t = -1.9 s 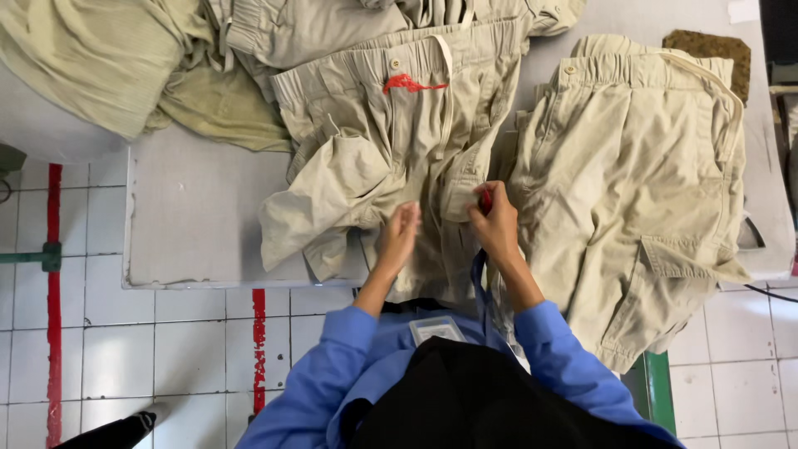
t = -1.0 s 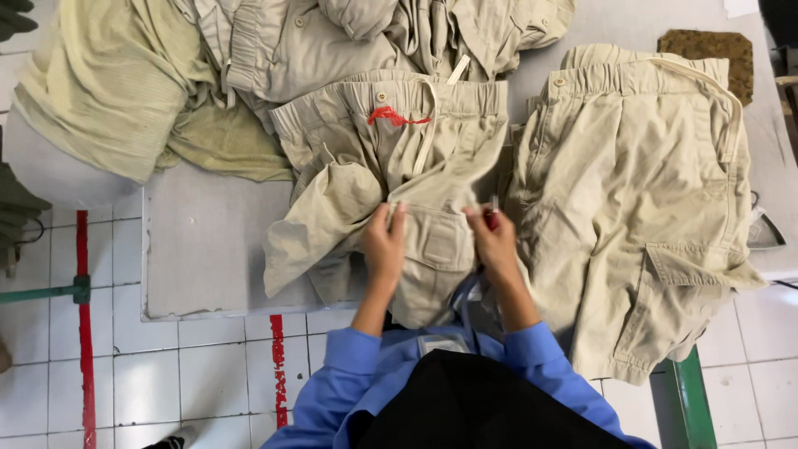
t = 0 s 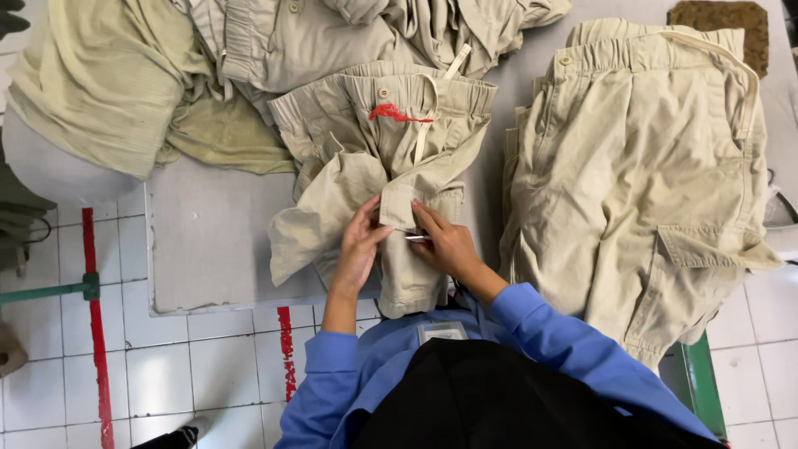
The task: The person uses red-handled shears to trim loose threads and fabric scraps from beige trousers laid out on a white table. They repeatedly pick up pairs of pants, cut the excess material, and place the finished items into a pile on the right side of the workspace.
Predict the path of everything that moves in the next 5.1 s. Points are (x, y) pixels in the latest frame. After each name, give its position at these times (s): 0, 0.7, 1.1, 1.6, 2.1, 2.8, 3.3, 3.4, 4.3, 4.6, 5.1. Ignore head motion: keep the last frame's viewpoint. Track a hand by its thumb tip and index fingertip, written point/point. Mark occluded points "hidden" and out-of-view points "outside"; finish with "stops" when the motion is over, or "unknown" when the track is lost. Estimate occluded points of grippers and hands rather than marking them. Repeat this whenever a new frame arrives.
red-handled thread snips: (419, 237) (448, 234) (436, 223) (431, 222) (433, 242) (442, 208) (498, 178) (506, 174) (483, 180) (470, 191) (432, 243)
left hand: (394, 233)/(383, 205) (410, 232)/(410, 229) (414, 238)/(411, 231) (416, 237)/(414, 229) (405, 240)/(392, 231) (411, 243)/(394, 236) (388, 269)/(393, 278) (380, 272)/(391, 276) (403, 248)/(418, 244) (412, 257)/(411, 260) (421, 248)/(419, 247)
right hand: (417, 251)/(413, 213) (433, 253)/(432, 237) (431, 230)/(437, 225) (427, 231)/(431, 226) (431, 252)/(431, 243) (433, 220)/(439, 216) (493, 178)/(497, 175) (498, 174)/(502, 178) (474, 182)/(476, 187) (459, 195)/(468, 193) (419, 253)/(412, 237)

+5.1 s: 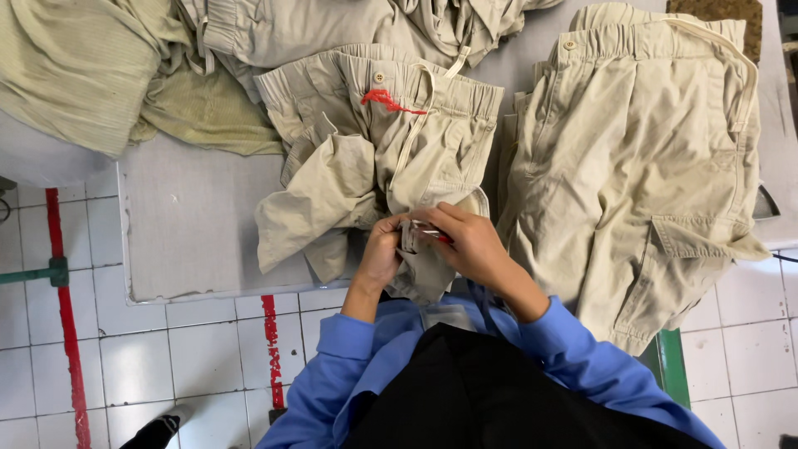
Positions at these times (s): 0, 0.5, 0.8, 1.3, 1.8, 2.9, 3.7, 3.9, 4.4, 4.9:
red-handled thread snips: (435, 233) (447, 200) (431, 238) (440, 239) (497, 203) (467, 241) (571, 191) (573, 199) (560, 200) (427, 244)
beige cargo shorts with red yarn: (380, 162) (374, 165) (375, 164) (375, 166) (375, 163) (384, 162) (398, 171) (392, 168) (387, 173) (385, 172)
left hand: (420, 236)/(418, 236) (412, 245)/(420, 236) (419, 240)/(418, 234) (422, 239)/(419, 243) (455, 261)/(437, 243) (430, 202)/(419, 173) (370, 250)/(355, 203) (331, 260)/(336, 249) (359, 247)/(360, 239) (361, 228)/(364, 226)
right hand: (422, 243)/(415, 227) (427, 206)/(431, 197) (421, 251)/(433, 235) (427, 244)/(436, 234) (468, 211)/(474, 220) (452, 249)/(463, 228) (548, 188)/(545, 197) (545, 204)/(541, 179) (539, 201)/(546, 215) (414, 254)/(408, 233)

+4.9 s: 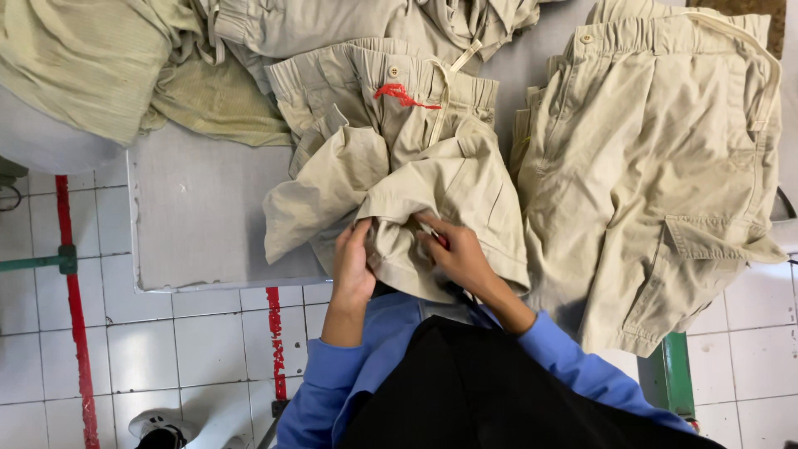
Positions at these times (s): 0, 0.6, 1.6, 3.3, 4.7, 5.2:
red-handled thread snips: (438, 238) (446, 225) (578, 199) hidden (546, 100) (413, 150)
beige cargo shorts with red yarn: (397, 165) (394, 163) (396, 166) outside (660, 160) (660, 160)
beige cargo shorts: hidden hidden outside outside outside (346, 167)
left hand: (371, 221)/(373, 219) (356, 211)/(370, 211) (324, 230)/(326, 209) (656, 249)/(650, 265) outside (318, 269)/(272, 225)
right hand: (424, 248)/(419, 227) (422, 247)/(427, 252) (547, 215)/(556, 161) outside (517, 72)/(503, 28) (268, 148)/(248, 163)

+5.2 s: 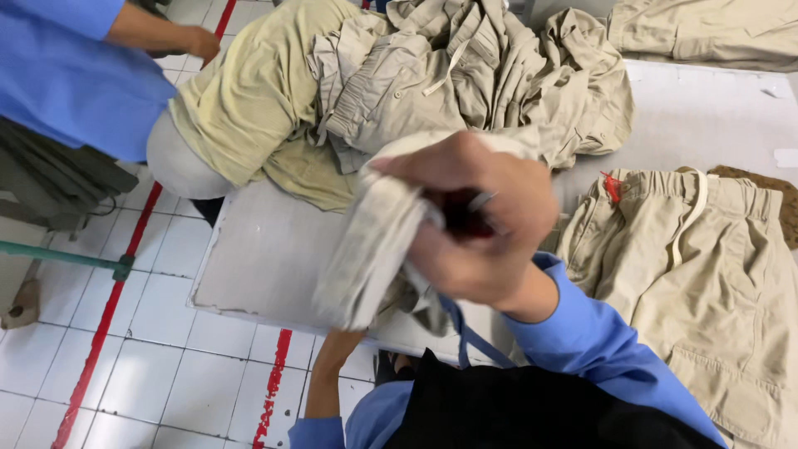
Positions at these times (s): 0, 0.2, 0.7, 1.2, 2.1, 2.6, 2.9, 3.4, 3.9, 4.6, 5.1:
red-handled thread snips: (466, 212) (506, 282) (503, 283) (502, 283) (466, 241) (467, 243) (515, 250) (528, 248) (518, 252) (514, 240) (480, 256)
beige cargo shorts: (399, 237) (365, 288) (461, 400) (410, 288) (409, 282) (408, 283) (413, 289) (413, 290) (402, 284) (411, 273) (416, 277)
left hand: (352, 316)/(327, 270) (314, 317)/(291, 278) (262, 270)/(256, 240) (406, 259)/(405, 239) (424, 257)/(433, 251) (421, 249)/(428, 241) (348, 229)/(328, 218) (326, 223)/(324, 230) (454, 266)/(447, 256) (452, 257)/(445, 259) (456, 271)/(451, 266)
right hand: (410, 200)/(401, 203) (432, 273)/(418, 254) (669, 434)/(642, 443) (492, 294)/(503, 263) (448, 253)/(451, 247) (455, 257)/(457, 246) (512, 263)/(516, 248) (511, 255)/(526, 262) (504, 258)/(516, 265) (496, 246)/(520, 238) (476, 272)/(482, 252)

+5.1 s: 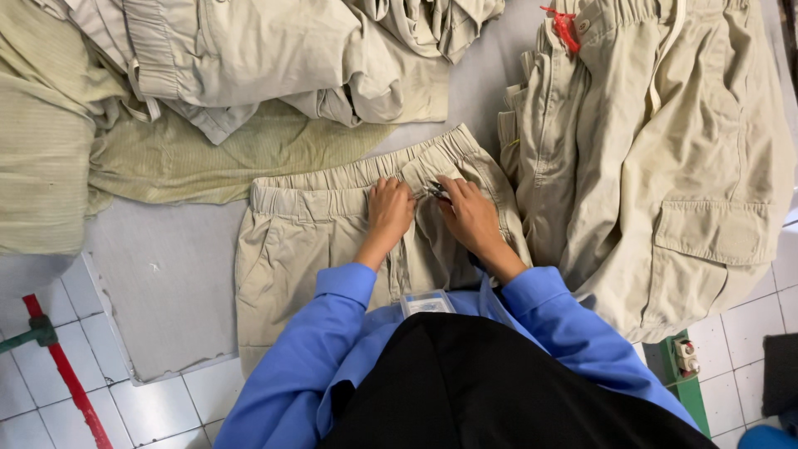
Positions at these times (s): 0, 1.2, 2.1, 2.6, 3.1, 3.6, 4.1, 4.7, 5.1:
red-handled thread snips: (439, 191) (429, 203) (460, 220) (465, 142) (650, 97) (495, 260) (528, 231) (471, 261) (371, 272)
beige cargo shorts: (374, 234) (380, 238) (382, 237) (375, 245) (363, 273) (367, 253) (374, 246) stops
left hand: (416, 210)/(408, 207) (412, 200)/(394, 199) (405, 196)/(404, 198) (278, 207)/(269, 211) (131, 270)/(117, 240) (260, 330)/(250, 323) (306, 311)/(278, 304) (281, 284)/(240, 283) (277, 266)/(237, 280)
right hand: (442, 211)/(440, 186) (412, 214)/(418, 205) (445, 226)/(454, 228) (448, 172)/(461, 164) (599, 154)/(592, 126) (486, 278)/(489, 263) (518, 247)/(520, 235) (463, 262)/(456, 252) (373, 280)/(364, 265)

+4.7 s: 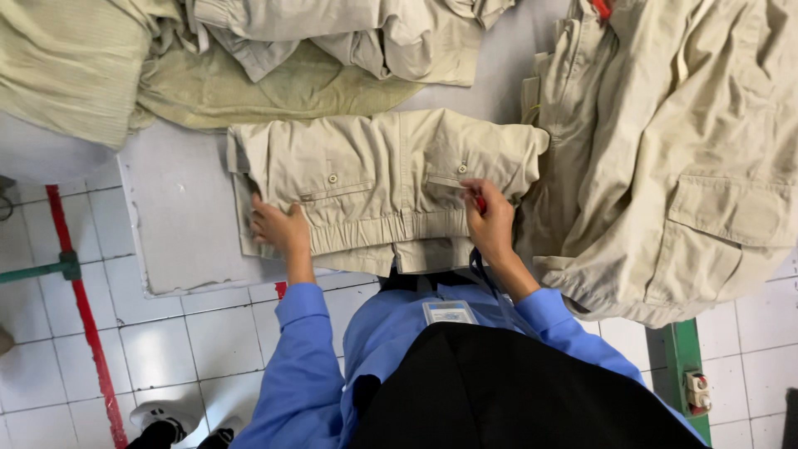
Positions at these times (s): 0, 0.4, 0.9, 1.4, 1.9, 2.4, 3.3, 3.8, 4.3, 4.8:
red-handled thread snips: (479, 201) (380, 203) (314, 189) (320, 189) (318, 147) (342, 231) (379, 203) (441, 184) (424, 167) (425, 160)
left hand: (293, 214)/(256, 204) (292, 192)/(253, 197) (268, 192)/(259, 196) (255, 210)/(227, 210) (319, 215)/(325, 212) (326, 214)/(331, 214) (359, 228)/(367, 214) (360, 232)/(363, 218) (380, 226)/(381, 207) (394, 219)/(393, 222)
right hand: (471, 202)/(465, 189) (381, 212)/(374, 194) (326, 205)/(314, 185) (318, 201)/(310, 181) (318, 173)/(332, 175) (333, 222)/(315, 208) (380, 220)/(381, 202) (418, 193)/(431, 164) (415, 189)/(410, 190) (410, 186)/(410, 185)

